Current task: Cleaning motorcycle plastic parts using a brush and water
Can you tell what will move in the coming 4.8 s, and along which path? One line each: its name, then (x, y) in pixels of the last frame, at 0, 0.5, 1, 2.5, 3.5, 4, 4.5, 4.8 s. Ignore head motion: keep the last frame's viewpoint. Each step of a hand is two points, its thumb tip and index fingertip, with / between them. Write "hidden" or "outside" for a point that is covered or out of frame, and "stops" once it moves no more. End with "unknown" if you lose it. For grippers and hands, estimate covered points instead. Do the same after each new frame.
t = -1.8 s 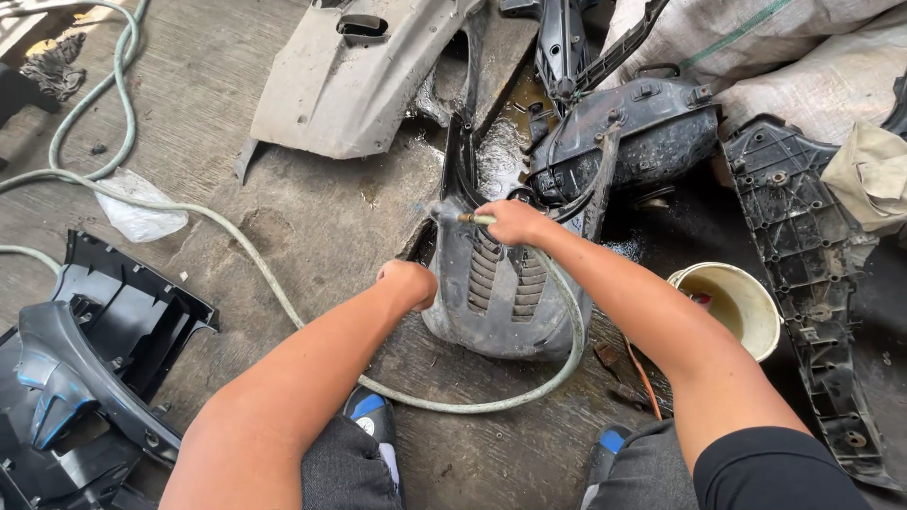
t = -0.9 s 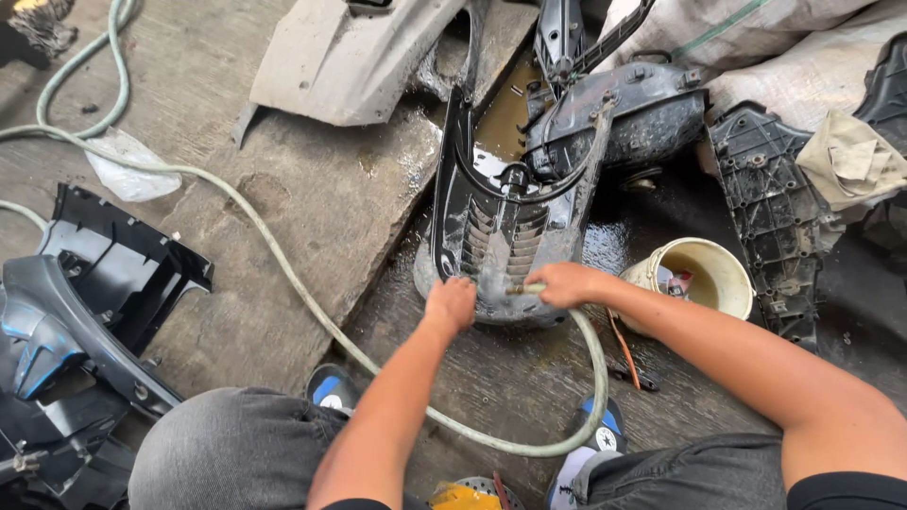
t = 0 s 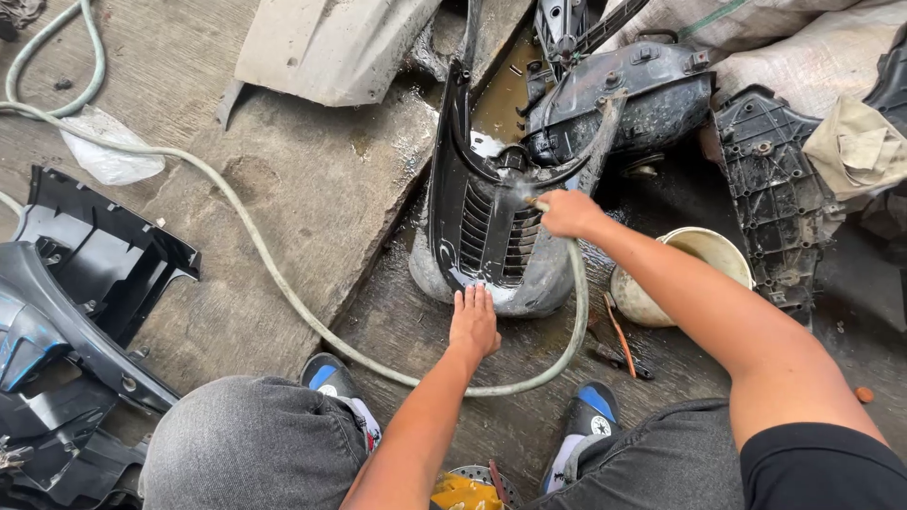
pale green water hose: (312, 322) (323, 333) (322, 333) (329, 331) (307, 324) (304, 330) (316, 336) (319, 342)
left hand: (494, 335)/(486, 293) (501, 322)/(488, 294) (498, 322)/(489, 292) (500, 316)/(496, 293) (492, 309)/(496, 294) (493, 309)/(495, 296) (497, 314)/(498, 293) (500, 312)/(497, 293)
right hand: (549, 222)/(536, 213) (567, 296)/(553, 288) (565, 262)/(553, 246) (641, 189)/(635, 160) (604, 191)/(603, 188) (508, 194)/(493, 178) (444, 243)/(434, 245) (449, 274)/(443, 277)

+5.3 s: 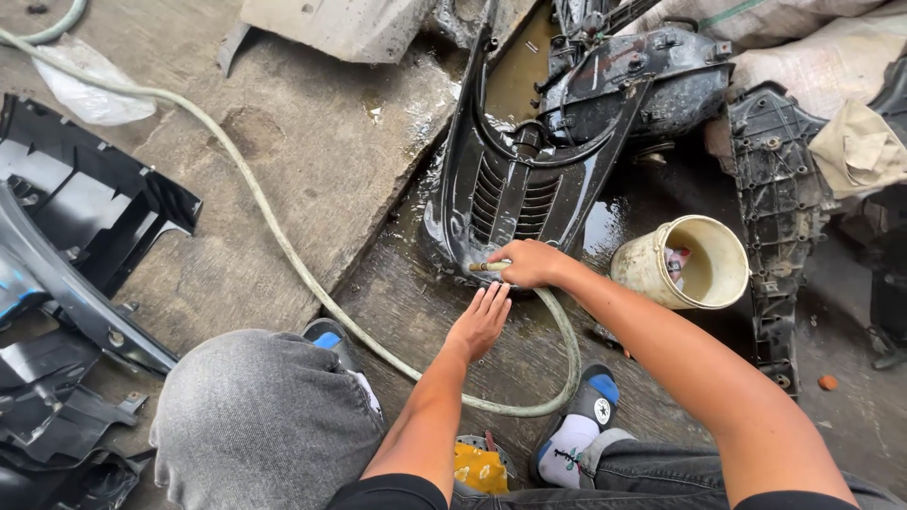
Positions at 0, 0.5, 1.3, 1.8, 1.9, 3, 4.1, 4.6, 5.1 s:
pale green water hose: (323, 297) (335, 293) (341, 296) (336, 295) (333, 291) (315, 281) (328, 280) (354, 278) (366, 245)
black vented motorcycle panel: (513, 195) (524, 194) (524, 194) (529, 194) (531, 191) (520, 185) (529, 192) (523, 208) (515, 207)
left hand: (497, 317)/(507, 295) (474, 291)/(476, 291) (421, 255)/(428, 253) (468, 231)/(438, 217) (471, 229)/(441, 213) (489, 215)/(456, 198) (477, 218)/(449, 199) (443, 224)/(430, 210) (437, 219)/(423, 207)
right hand: (509, 280)/(492, 268) (573, 313)/(557, 298) (480, 276)/(462, 259) (508, 256)/(490, 234) (518, 254)/(499, 233) (555, 45)/(553, 57) (556, 279)/(539, 252) (641, 263)/(629, 239) (663, 160)/(663, 134)

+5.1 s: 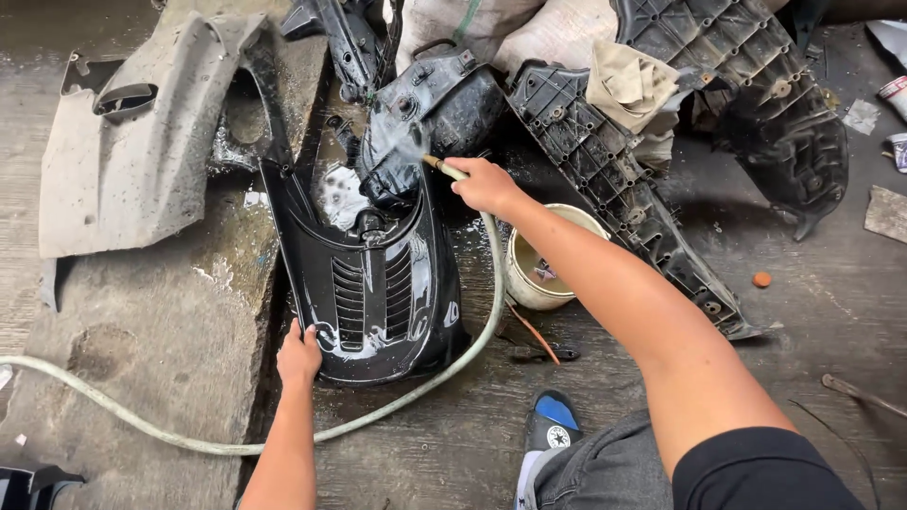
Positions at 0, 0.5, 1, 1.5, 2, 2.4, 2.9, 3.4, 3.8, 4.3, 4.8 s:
pale green water hose: (191, 445) (202, 434) (223, 436) (241, 437) (216, 460) (222, 449) (223, 455) (224, 451) (222, 456) (221, 506) outside
left hand: (311, 328)/(296, 321) (309, 324)/(290, 317) (449, 278)/(422, 262) (428, 303)/(432, 301) (426, 286)/(437, 290) (433, 280)/(442, 285) (429, 283)/(437, 285) (425, 289)/(433, 287) (431, 275)/(431, 263) (515, 426)/(495, 407) (410, 408)/(420, 394)
right hand: (454, 191)/(444, 165) (472, 252)/(459, 238) (482, 294)/(467, 272) (469, 306)/(449, 284) (465, 334)/(442, 308) (467, 327)/(447, 303) (465, 326)/(447, 305) (460, 327)/(439, 306) (458, 326)/(451, 297) (496, 288)/(496, 274) (534, 298)/(547, 284)

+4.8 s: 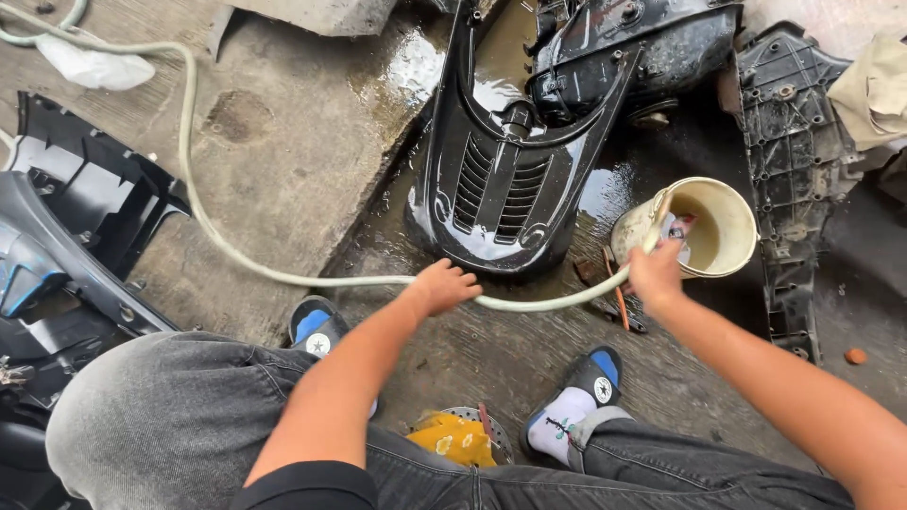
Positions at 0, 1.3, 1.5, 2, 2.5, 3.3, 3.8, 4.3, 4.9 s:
pale green water hose: (276, 276) (224, 210) (205, 202) (237, 134) stops
black vented motorcycle panel: (502, 177) (502, 177) (502, 177) (502, 177) (475, 192) (491, 205) (491, 197) (493, 186) (491, 190)
small dark-handled brush: (592, 278) (592, 278) (592, 278) (592, 278) (592, 278) (570, 267) (570, 263) (639, 203) (632, 177)
cream plastic bucket: (689, 228) (689, 228) (689, 228) (689, 228) (654, 228) (652, 212) stops
left hand: (457, 300)/(471, 292) (361, 279)/(362, 278) (360, 263)/(359, 262) (405, 110)/(395, 97) (418, 183)/(392, 165) (426, 192)/(405, 193) (440, 203)/(409, 193) (435, 217)/(415, 171) (425, 230)/(413, 168)
right hand: (625, 254)/(644, 249) (490, 255)/(495, 251) (635, 241)/(639, 241) (657, 279)/(648, 290) (658, 278)/(670, 276) (577, 291)/(582, 286) (576, 287)/(587, 283) (659, 239)/(652, 229) (640, 193)/(642, 192)

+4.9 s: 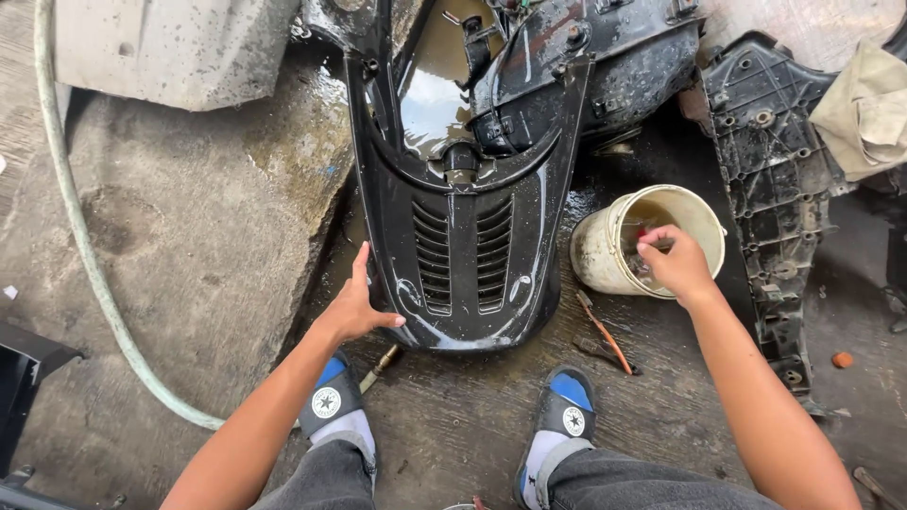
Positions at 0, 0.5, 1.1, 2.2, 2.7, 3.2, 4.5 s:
small dark-handled brush: (655, 246) (676, 209) (490, 223) (493, 217) (496, 214) (494, 205) (493, 202)
right hand: (647, 240)/(649, 237) (676, 213)/(680, 204) (487, 229)/(492, 218) (492, 222)/(495, 215) (497, 220)/(497, 215) stops

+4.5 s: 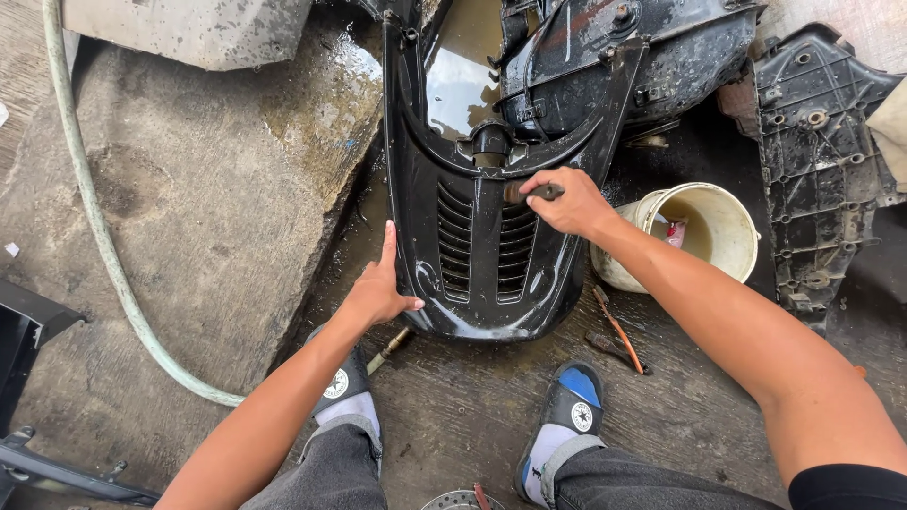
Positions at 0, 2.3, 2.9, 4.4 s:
small dark-handled brush: (531, 191) (531, 204) (529, 211) (496, 152)
left hand: (421, 302)/(388, 223) (398, 280)/(416, 242) (415, 338)/(431, 289) (412, 338)/(430, 288)
right hand: (531, 204)/(521, 197) (530, 219)/(523, 208) (531, 217)/(522, 210) (496, 162)/(491, 161)

